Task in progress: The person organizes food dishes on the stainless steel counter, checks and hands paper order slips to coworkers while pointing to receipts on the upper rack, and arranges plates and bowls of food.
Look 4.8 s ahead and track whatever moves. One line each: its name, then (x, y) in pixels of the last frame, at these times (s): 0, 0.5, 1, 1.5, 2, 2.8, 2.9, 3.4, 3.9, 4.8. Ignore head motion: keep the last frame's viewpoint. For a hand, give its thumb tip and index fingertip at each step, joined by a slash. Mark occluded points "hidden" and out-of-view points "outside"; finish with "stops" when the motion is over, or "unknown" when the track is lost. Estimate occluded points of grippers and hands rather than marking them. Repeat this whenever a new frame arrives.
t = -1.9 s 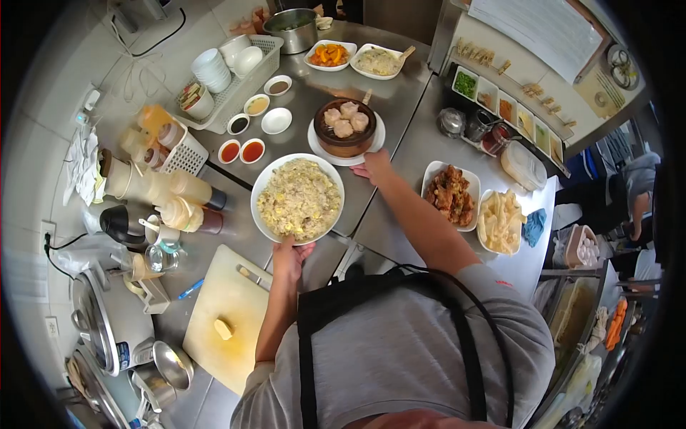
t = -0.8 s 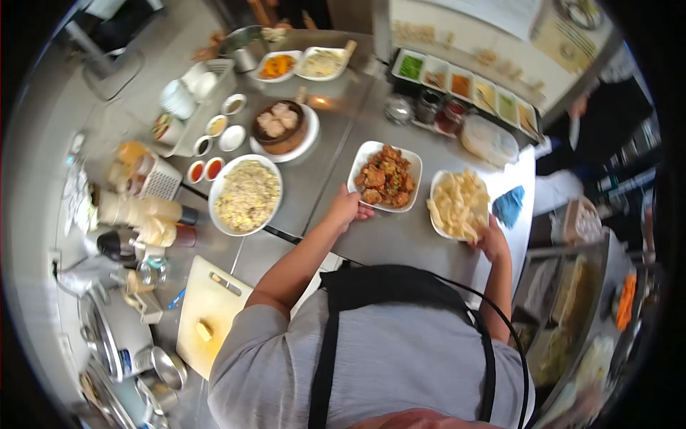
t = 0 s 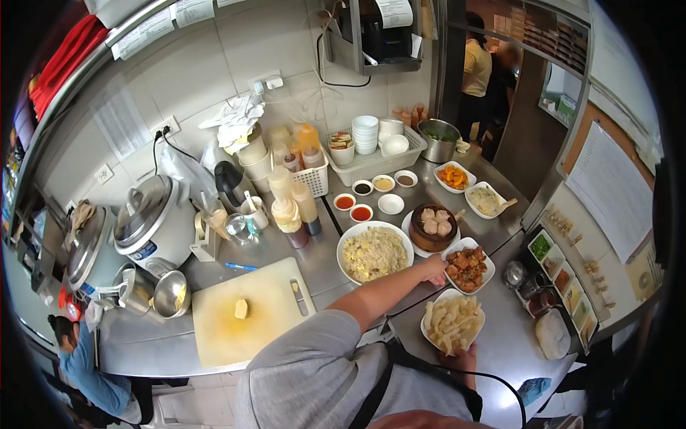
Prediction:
square white dish of pale crackers: (452, 323) (440, 310) stops
white paper order slip: hidden hidden outside (493, 321) (485, 365) (479, 373) stops
left hand: (446, 264)/(446, 263) (317, 26)/(311, 25) (292, 8)/(297, 12) (474, 325)/(475, 319) (468, 370)/(470, 358) (465, 382)/(474, 369) stops
right hand: (443, 353)/(460, 338) (439, 332)/(453, 327) (472, 354)/(464, 356) (493, 351)/(495, 341) (489, 381)/(500, 367) (484, 387)/(487, 379) (484, 386)/(486, 378) (480, 387)/(478, 379) (500, 386)/(499, 380) (488, 390)/(485, 383)

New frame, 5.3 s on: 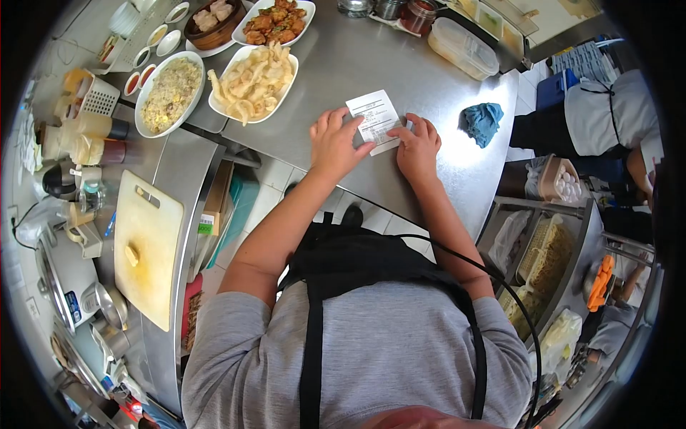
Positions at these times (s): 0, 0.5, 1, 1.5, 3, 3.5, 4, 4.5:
white paper order slip: (376, 122) (376, 121) (377, 122) (375, 121) (206, 39) hidden hidden hidden
left hand: (370, 145)/(362, 120) (371, 144)/(361, 119) (369, 146)/(361, 120) (371, 149)/(361, 120) (183, 52)/(173, 31) unknown
right hand: (406, 140)/(394, 135) (391, 142)/(380, 139) (422, 137)/(413, 130) (403, 141)/(395, 136) (330, 61)/(330, 53) (343, 60)/(345, 62) (347, 62)/(352, 65) (346, 62)/(352, 64)

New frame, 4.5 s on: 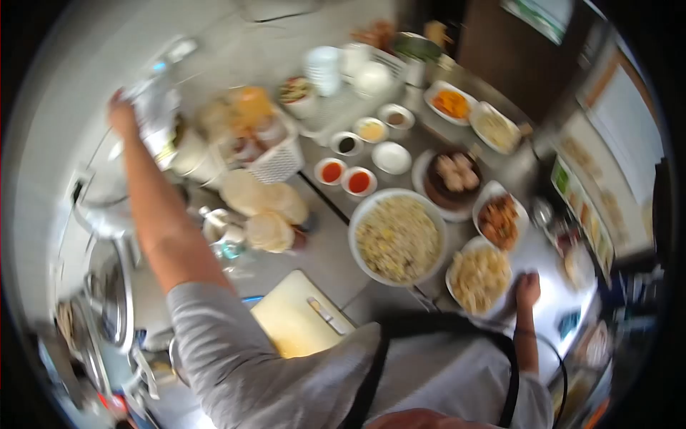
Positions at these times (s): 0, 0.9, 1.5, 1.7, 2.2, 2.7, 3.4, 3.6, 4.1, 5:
left hand: (125, 102)/(124, 91) (133, 113)/(133, 118) (132, 115)/(130, 118) (112, 30)/(113, 43) unknown

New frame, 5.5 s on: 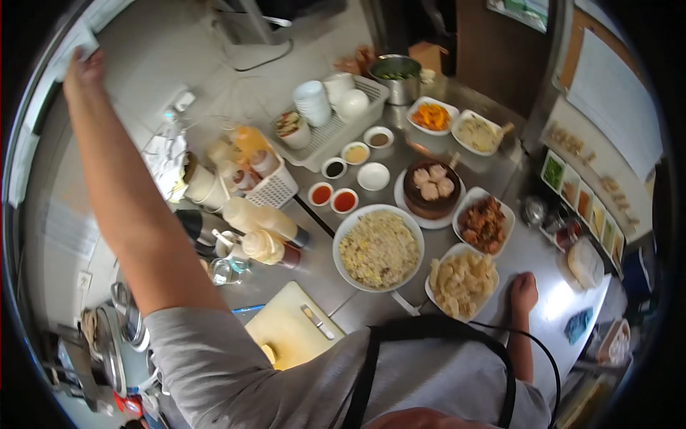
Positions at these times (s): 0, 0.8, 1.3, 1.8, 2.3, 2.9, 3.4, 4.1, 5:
square white dish of fried chicken: (483, 223) (483, 223) (483, 223) (483, 223) (485, 223) (509, 243) (515, 250) stops
left hand: (81, 47)/(85, 48) (80, 57)/(88, 55) (80, 61)/(86, 59) (96, 68)/(103, 65) (287, 206)/(291, 201) (325, 245)/(331, 242) (349, 258)/(354, 259) (384, 361)/(387, 365) (278, 383)/(283, 388)
right hand: (523, 277)/(523, 278) (523, 277)/(523, 277) (524, 277)/(524, 277) (519, 262)/(520, 257) (504, 243)/(505, 232) (527, 264)/(527, 254) (530, 270)/(531, 259) stops

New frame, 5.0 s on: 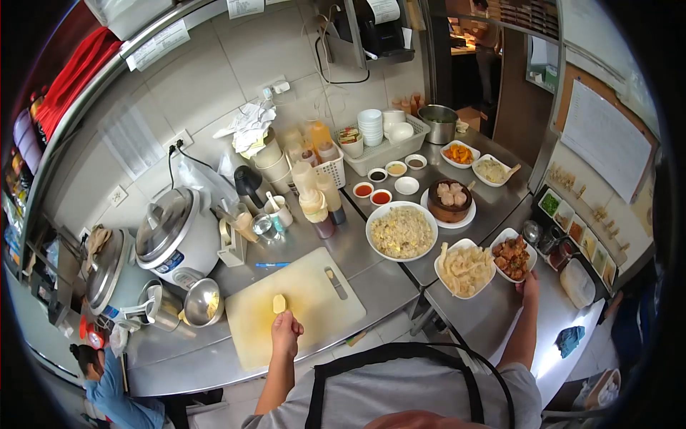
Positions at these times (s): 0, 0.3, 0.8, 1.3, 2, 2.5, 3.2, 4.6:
square white dish of fried chicken: (512, 256) (512, 256) (513, 255) (516, 245) (516, 245) (516, 245) (516, 245) (485, 246)
square white dish of pale crackers: (465, 268) (465, 268) (465, 268) (465, 268) (465, 268) (465, 268) (465, 268) (441, 281)
left hand: (290, 311)/(292, 318) (315, 286)/(317, 289) (379, 258)/(380, 265) (374, 259)/(375, 262) (387, 263)/(382, 262) (392, 255)/(393, 251) (430, 281)/(430, 277) (424, 294)/(429, 279)
right hand: (526, 273)/(525, 268) (526, 271)/(525, 266) (526, 271)/(525, 266) (515, 211)/(513, 211) (471, 210)/(470, 213) (472, 204)/(470, 195) (531, 235)/(534, 230) (499, 260)/(503, 254)

